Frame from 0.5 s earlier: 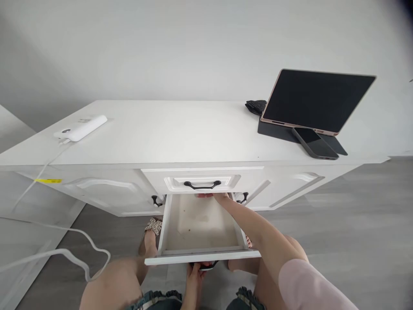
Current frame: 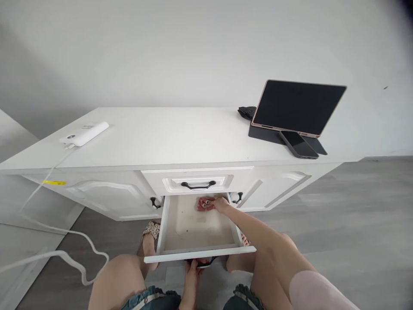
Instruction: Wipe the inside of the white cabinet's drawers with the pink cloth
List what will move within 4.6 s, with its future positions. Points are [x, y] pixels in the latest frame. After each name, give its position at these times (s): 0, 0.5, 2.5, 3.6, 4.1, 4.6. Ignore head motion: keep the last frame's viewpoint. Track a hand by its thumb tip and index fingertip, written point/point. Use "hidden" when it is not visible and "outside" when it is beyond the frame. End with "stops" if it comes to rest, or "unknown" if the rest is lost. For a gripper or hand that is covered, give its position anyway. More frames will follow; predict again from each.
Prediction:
pink patterned cloth: hidden hidden [187, 244] [224, 244] [204, 242] [178, 240]
white drawer with black handle: [200, 242] [196, 243] [198, 225] [199, 227] [200, 227] [201, 223]
left hand: [200, 256]/[196, 257] [197, 259]/[195, 258] [196, 242]/[195, 238] [198, 245]/[193, 249] [176, 267]/[172, 267] [193, 256]/[189, 252]

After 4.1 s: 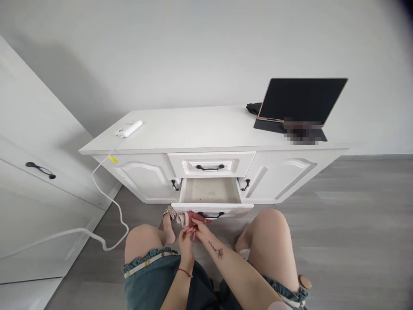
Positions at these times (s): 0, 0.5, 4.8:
pink patterned cloth: [214, 213] [193, 206] [237, 249]
left hand: [192, 230]/[189, 229] [205, 224]/[202, 220] [218, 244]/[210, 228]

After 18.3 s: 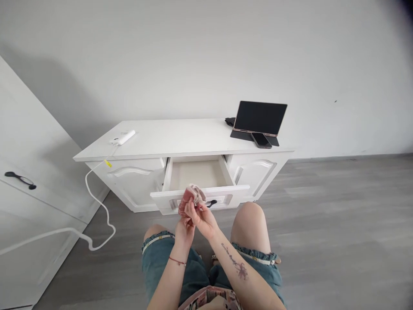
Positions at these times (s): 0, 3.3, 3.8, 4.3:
pink patterned cloth: [192, 198] hidden [227, 200] [201, 200]
white drawer with black handle: hidden [196, 190] [196, 205] [197, 213]

